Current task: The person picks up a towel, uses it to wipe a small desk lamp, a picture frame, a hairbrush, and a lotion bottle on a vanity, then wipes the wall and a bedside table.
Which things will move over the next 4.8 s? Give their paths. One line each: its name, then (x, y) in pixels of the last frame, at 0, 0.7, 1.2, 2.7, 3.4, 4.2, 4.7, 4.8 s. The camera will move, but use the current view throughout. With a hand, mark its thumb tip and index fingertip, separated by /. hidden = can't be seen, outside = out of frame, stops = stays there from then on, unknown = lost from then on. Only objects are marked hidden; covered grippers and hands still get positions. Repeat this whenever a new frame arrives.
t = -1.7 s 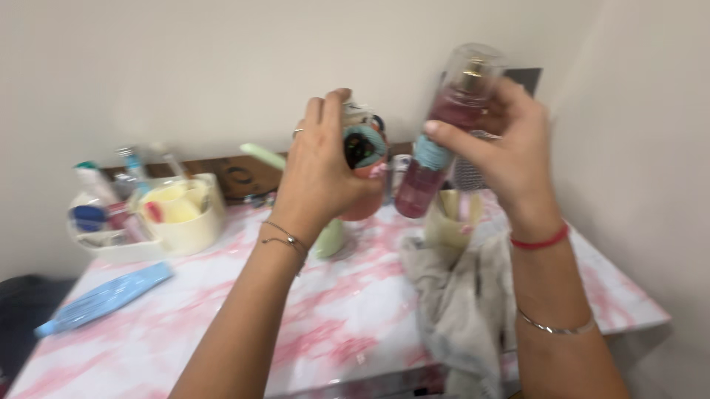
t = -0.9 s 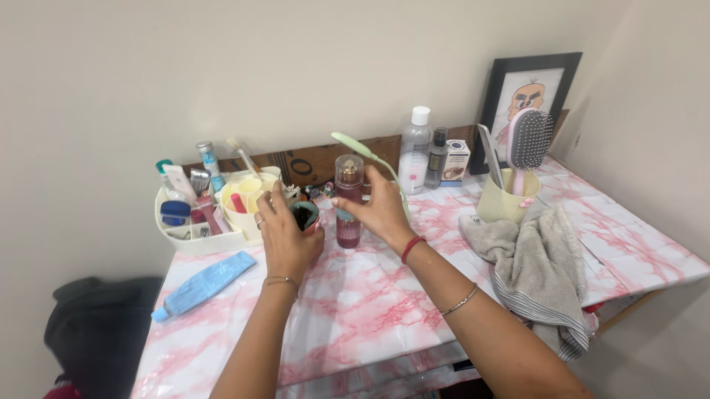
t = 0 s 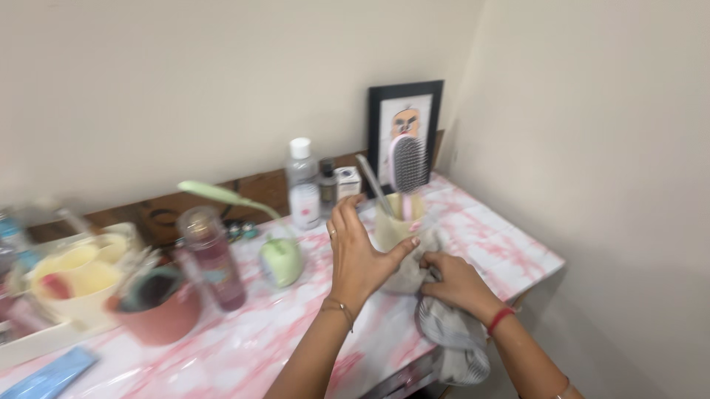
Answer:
cream cup with hairbrush and comb: (399, 222) (391, 212) (393, 214) (362, 208) (376, 195) stops
grey towel: (444, 310) (461, 218) (481, 204) (494, 218) (433, 121) (461, 119) (436, 174) (466, 173)
left hand: (411, 237)/(362, 196) (415, 215)/(376, 188) (416, 219)/(376, 190) (381, 217)/(335, 199) (406, 129)/(382, 96) (375, 113)/(365, 87) (377, 119)/(366, 90) (385, 112)/(375, 86)
right hand: (425, 288)/(425, 264) (416, 213)/(404, 198) (472, 175)/(471, 174) (470, 189)/(471, 188) (415, 106)/(397, 89) (453, 98)/(452, 73) (426, 185)/(416, 183) (445, 168)/(441, 164)

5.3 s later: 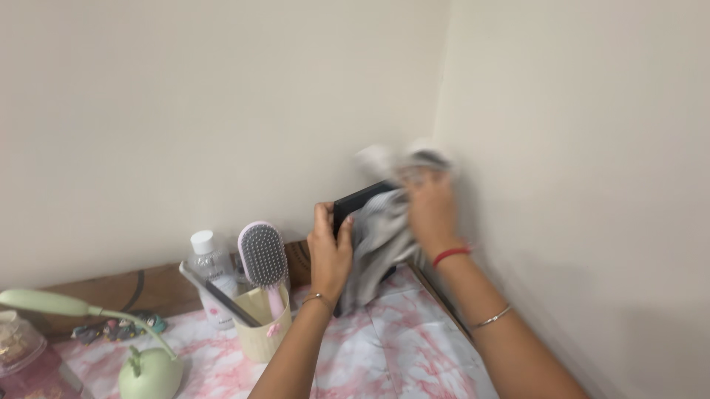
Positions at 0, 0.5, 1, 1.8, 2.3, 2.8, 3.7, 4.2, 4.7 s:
grey towel: (383, 227) (357, 297) (436, 300) (435, 302) (390, 309) (366, 301) (413, 323) (436, 328) (433, 330)
black framed cartoon picture: (364, 238) (323, 167) (324, 190) (361, 226) (360, 233) (358, 228) (371, 229) (370, 225) (362, 224)
left hand: (347, 217)/(337, 210) (302, 169)/(289, 165) (301, 184)/(292, 182) (326, 199)/(317, 194) (326, 204)/(321, 195) (322, 197)/(317, 188) (332, 191)/(329, 183) (339, 190)/(323, 179) (334, 218)/(316, 191)
right hand: (416, 189)/(399, 161) (349, 267)/(337, 260) (418, 278)/(418, 273) (421, 275)/(424, 271) (374, 309)/(366, 291) (364, 306)/(356, 294) (401, 320)/(397, 309) (398, 331)/(391, 315) (403, 330)/(389, 303)

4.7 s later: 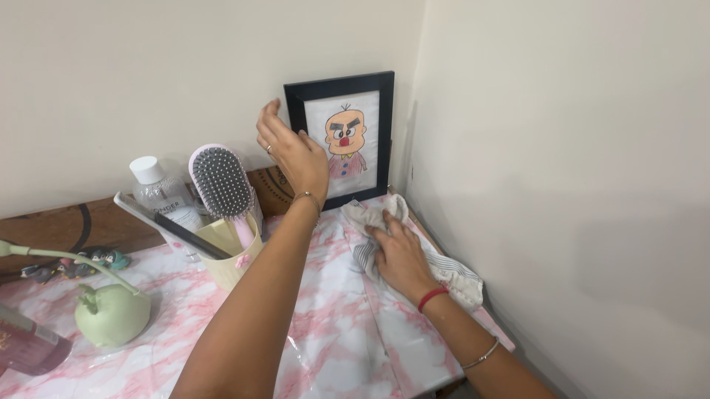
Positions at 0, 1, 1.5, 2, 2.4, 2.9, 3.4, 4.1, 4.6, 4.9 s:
cream cup with hairbrush and comb: (232, 253) (232, 253) (232, 253) (232, 253) (226, 258) (313, 193) (378, 205) (371, 206) stops
grey towel: (410, 253) (368, 286) (479, 312) (338, 331) (359, 346) stops
small green desk lamp: (113, 314) (113, 314) (113, 314) (113, 314) (113, 314) (113, 314) (113, 314) (113, 314) (111, 313) (188, 249)
left hand: (303, 136)/(277, 103) (299, 262)/(307, 256) (298, 261)/(301, 255) (315, 284)/(318, 257) (324, 270)/(323, 260) (320, 248)/(315, 252) (339, 269)/(325, 267) (310, 258)/(308, 263) (294, 279)/(292, 282) (293, 264)/(289, 260)
right hand: (380, 253)/(367, 228) (355, 287)/(341, 250) (475, 306)/(468, 286) (276, 287)/(294, 231) (204, 271)/(257, 200) (299, 193)/(360, 146) (364, 206)/(414, 167) (239, 208)/(266, 164) (69, 331)/(116, 279) (165, 255)/(199, 217)

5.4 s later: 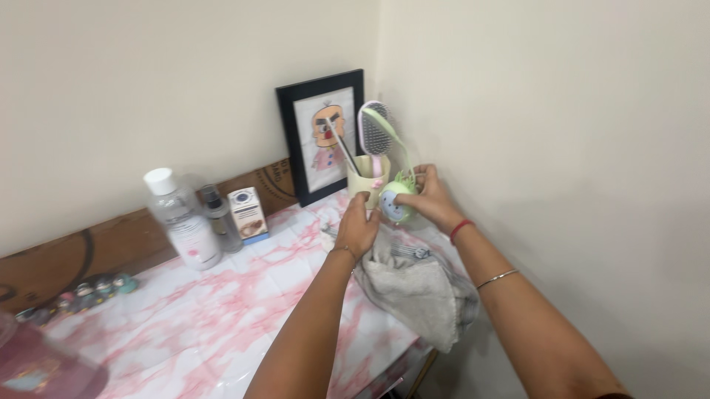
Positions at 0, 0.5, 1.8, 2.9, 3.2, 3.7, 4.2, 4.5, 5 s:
pink body mist bottle: (44, 366) (44, 366) (44, 366) (214, 210) (312, 177) (301, 176) (278, 181) (273, 183) (273, 183)
left hand: (375, 204)/(365, 192) (397, 221)/(386, 200) (251, 204)/(246, 193) (223, 178)/(191, 189) (301, 177)/(295, 157) (304, 192)/(289, 174) (270, 197)/(254, 165) (219, 185)/(211, 165) outside
right hand: (396, 200)/(413, 172) (408, 212)/(406, 182) (295, 178)/(310, 169) (212, 206)/(217, 176) (296, 173)/(316, 147) (291, 174)/(308, 153) (268, 182)/(283, 158) (255, 171)/(280, 132) outside

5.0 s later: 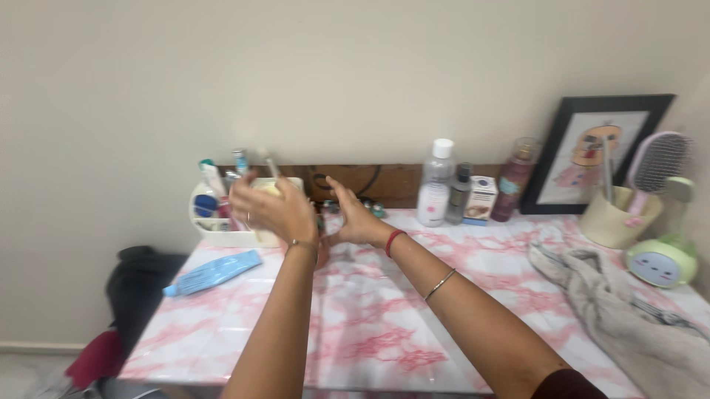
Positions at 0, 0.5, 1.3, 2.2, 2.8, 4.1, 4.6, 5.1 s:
coral cup of hair clips: (321, 246) (326, 218) outside outside (615, 210) (616, 210) (619, 197) (621, 192)
cream cup with hairbrush and comb: (617, 217) (617, 217) (612, 216) (593, 216) (570, 213) (562, 212) stops
left hand: (281, 184)/(255, 172) (317, 204)/(302, 208) (592, 195)/(554, 187) (583, 202)/(569, 200) (561, 203)/(544, 198) (545, 203)/(536, 197) (550, 198)/(545, 194) (579, 195)/(574, 190)
right hand: (321, 243)/(328, 177) (325, 231)/(331, 187) outside (690, 160)/outside (617, 203)/(642, 178) (586, 254)/(580, 247) (608, 206)/(613, 192) (597, 193)/(609, 197)

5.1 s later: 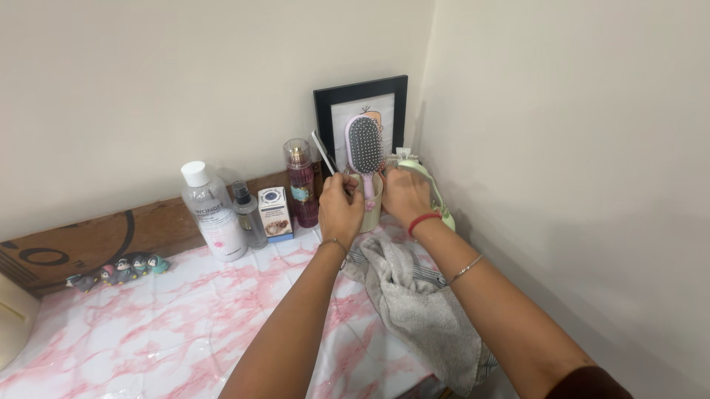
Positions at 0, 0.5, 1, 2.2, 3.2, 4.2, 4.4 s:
coral cup of hair clips: (399, 172) (400, 187) stops
grey towel: (422, 305) (419, 307) (398, 291) (260, 249) (244, 287) (184, 297) (215, 298)
left hand: (358, 190)/(353, 185) (324, 186)/(322, 183) (281, 213)/(263, 201) (212, 213)/(155, 189) (150, 254)/(122, 244) (138, 263)/(138, 253) (138, 264)/(137, 254)
right hand: (379, 180)/(389, 181) (373, 294)/(370, 251) (364, 235)/(374, 207) (262, 223)/(258, 201) (234, 306)/(207, 279) (156, 300)/(147, 279) (187, 308)/(181, 282)

